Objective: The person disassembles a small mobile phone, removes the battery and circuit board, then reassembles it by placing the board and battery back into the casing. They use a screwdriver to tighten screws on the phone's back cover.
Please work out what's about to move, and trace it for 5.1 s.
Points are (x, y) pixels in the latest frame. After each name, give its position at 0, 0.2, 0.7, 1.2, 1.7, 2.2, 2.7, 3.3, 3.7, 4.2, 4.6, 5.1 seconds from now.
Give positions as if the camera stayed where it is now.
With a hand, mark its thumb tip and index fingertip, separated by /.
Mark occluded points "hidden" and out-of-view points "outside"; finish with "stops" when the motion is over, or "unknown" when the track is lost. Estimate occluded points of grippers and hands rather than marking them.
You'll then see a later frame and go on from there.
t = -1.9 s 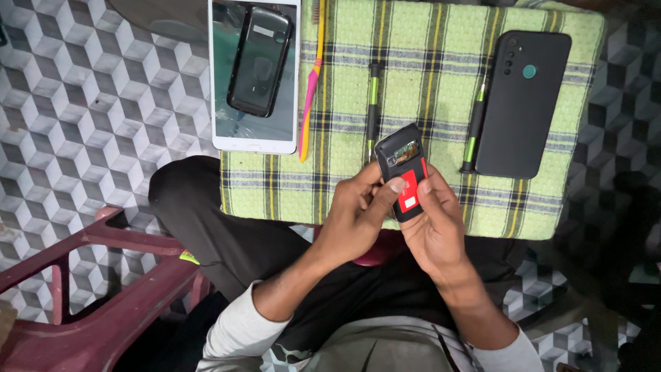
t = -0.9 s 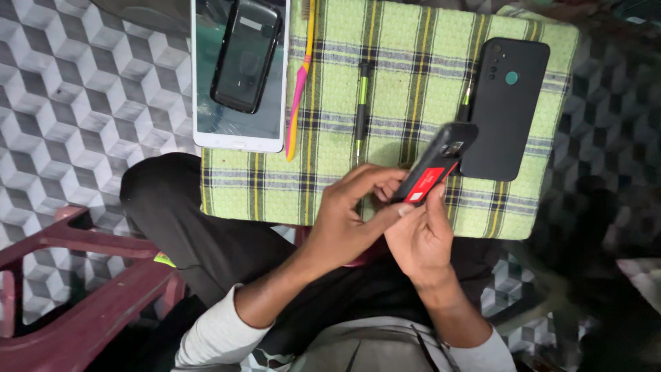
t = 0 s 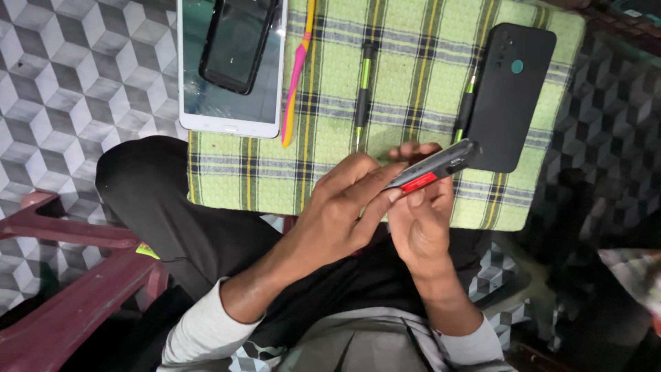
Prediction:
small black phone with red label: (427, 170) (426, 175) (429, 168) (432, 166) (429, 163) (423, 146) (431, 148) (435, 161) (439, 165) (435, 173) (438, 186) (437, 192)
left hand: (392, 197)/(401, 162) (396, 197)/(404, 167) (402, 194)/(404, 161) (393, 188)/(401, 162) (390, 194)/(401, 153) (373, 160)/(386, 139) (382, 183)/(376, 127) (392, 185)/(406, 162) (391, 189)/(406, 164) (398, 193)/(410, 168) (398, 200)/(410, 174) (401, 206)/(408, 175)
right hand: (415, 195)/(423, 149) (435, 170)/(439, 146) (441, 166)/(448, 145) (448, 162)/(456, 142) (461, 151)/(450, 109) (403, 174)/(422, 111) (413, 174)/(428, 118) (405, 194)/(430, 120) (407, 197)/(434, 123) (415, 205)/(426, 152) (436, 213)/(440, 179) (431, 211)/(434, 186)

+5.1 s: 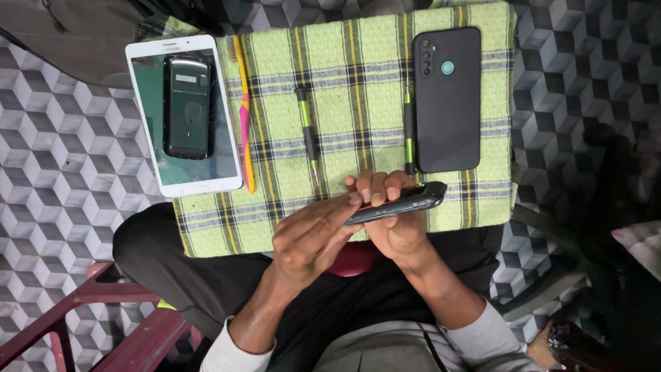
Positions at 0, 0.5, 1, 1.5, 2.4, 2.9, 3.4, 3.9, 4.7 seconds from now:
small black phone with red label: (390, 206) (376, 173) (365, 185) (354, 182) (351, 194) (356, 187) (358, 193) (364, 198) (364, 205)
left hand: (362, 224)/(355, 197) (358, 210)/(349, 196) (345, 203)/(337, 174) (341, 201)/(338, 175) (338, 198)/(335, 194) (353, 206)/(343, 177) (357, 211)/(349, 187) (362, 214)/(353, 193) (366, 221)/(356, 203)
right hand: (387, 225)/(391, 200) (402, 188)/(390, 121) (392, 169)/(362, 144) (363, 187)/(348, 145) (354, 197)/(341, 165) (359, 189)/(349, 151) (385, 183)/(359, 148) (398, 174)/(369, 161) (383, 183)/(376, 174)

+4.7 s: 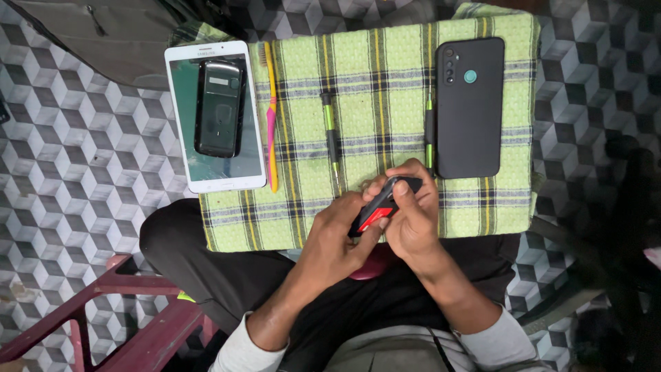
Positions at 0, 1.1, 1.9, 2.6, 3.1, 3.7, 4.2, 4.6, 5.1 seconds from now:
small black phone with red label: (381, 207) (373, 204) (351, 190) (361, 182) (396, 169) (394, 172) (392, 174) (390, 172) (371, 176)
green and black screwdriver: (332, 137) (332, 137) (332, 137) (332, 137) (332, 137) (332, 137) (319, 138) (305, 138) (305, 139)
left hand: (382, 223)/(373, 205) (366, 197)/(369, 180) (355, 190)/(348, 164) (322, 187)/(330, 158) (343, 193)/(342, 164) (334, 185)/(333, 158) (329, 179)/(323, 156) (308, 176)/(307, 155) (313, 173)/(311, 151)
right hand: (400, 186)/(394, 177) (400, 177)/(368, 158) (369, 193)/(355, 153) (369, 196)/(359, 162) (380, 191)/(405, 139) (379, 191)/(401, 143) (382, 192)/(398, 143) (379, 188)/(393, 145) (382, 182)/(370, 154)

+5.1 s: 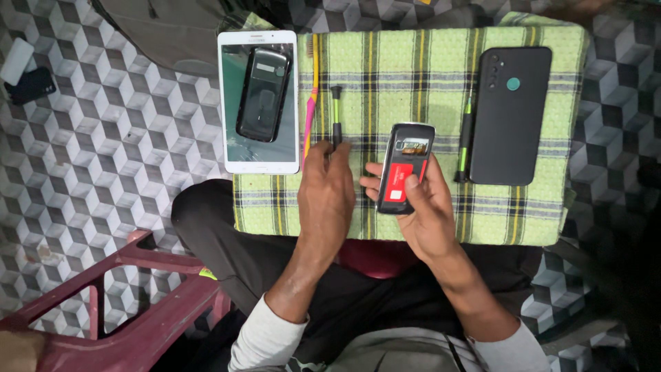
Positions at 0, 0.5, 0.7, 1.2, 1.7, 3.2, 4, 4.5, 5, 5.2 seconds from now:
small black phone with red label: (405, 168) (398, 170) (395, 170) (389, 160) (382, 158) stops
green and black screwdriver: (337, 130) (312, 129) (307, 138) (304, 142) (283, 148) (252, 162) (199, 127) (203, 134) (206, 139) (200, 140)
left hand: (344, 162)/(345, 141) (314, 157)/(312, 124) (310, 166)/(305, 127) (310, 168)/(298, 134) (300, 158)/(283, 133) (254, 170)/(228, 152) (196, 137)/(118, 128) (203, 140)/(131, 134) (206, 142)/(138, 140) (203, 142)/(134, 142)
right hand: (413, 177)/(402, 150) (398, 180)/(396, 145) (401, 182)/(410, 138) (392, 188)/(400, 133) (400, 171)/(383, 134) (440, 259)/(447, 255) (440, 249)/(447, 241) (443, 245)/(448, 230) (442, 247)/(447, 227) (447, 244)/(455, 225)

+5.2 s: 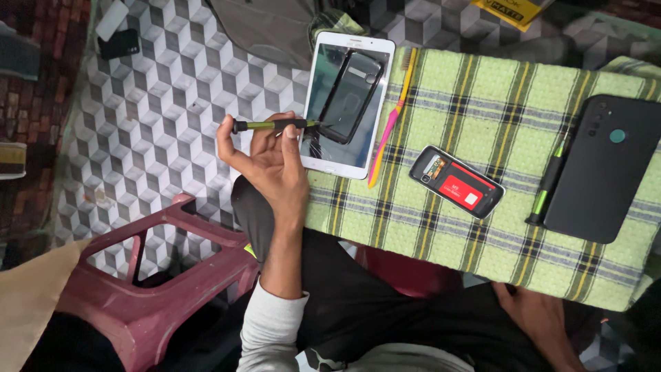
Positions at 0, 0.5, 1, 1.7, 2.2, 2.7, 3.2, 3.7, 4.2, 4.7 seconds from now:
green and black screwdriver: (280, 125) (284, 125) (281, 124) (293, 116) (305, 118) (308, 118) (302, 116) (297, 114) stops
left hand: (292, 130)/(229, 118) (294, 129)/(234, 115) (294, 128)/(232, 115) (306, 122)/(252, 112) (314, 122)/(269, 113) (318, 123)/(272, 114) (311, 122)/(262, 109) (307, 121)/(251, 102) stops
right hand: (492, 278)/(503, 260) (485, 280)/(494, 257) (489, 276)/(504, 256) (508, 296)/(514, 285) (514, 287)/(518, 275) (495, 277)/(513, 255) (505, 281)/(517, 267) (504, 280)/(513, 266) stops

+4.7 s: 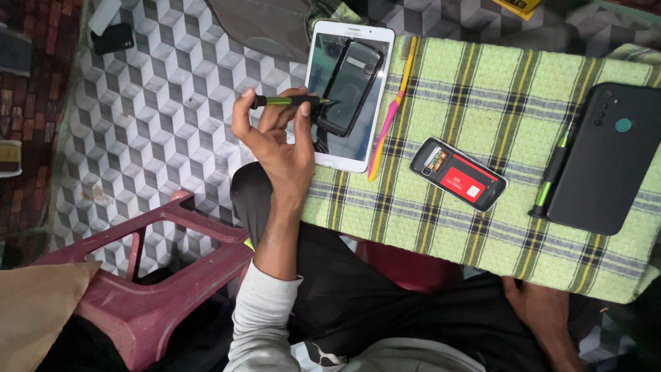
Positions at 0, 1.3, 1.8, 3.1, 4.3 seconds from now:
green and black screwdriver: (295, 100) (286, 95) (285, 91) stops
left hand: (306, 110)/(253, 92) (295, 100)/(239, 84) (289, 95)/(240, 73) (286, 93)/(238, 73) (290, 90)/(241, 70)
right hand: (503, 273)/(513, 258) (380, 144)/(373, 118) (349, 119)/(333, 91) (356, 103)/(349, 93) (345, 110)/(343, 98)

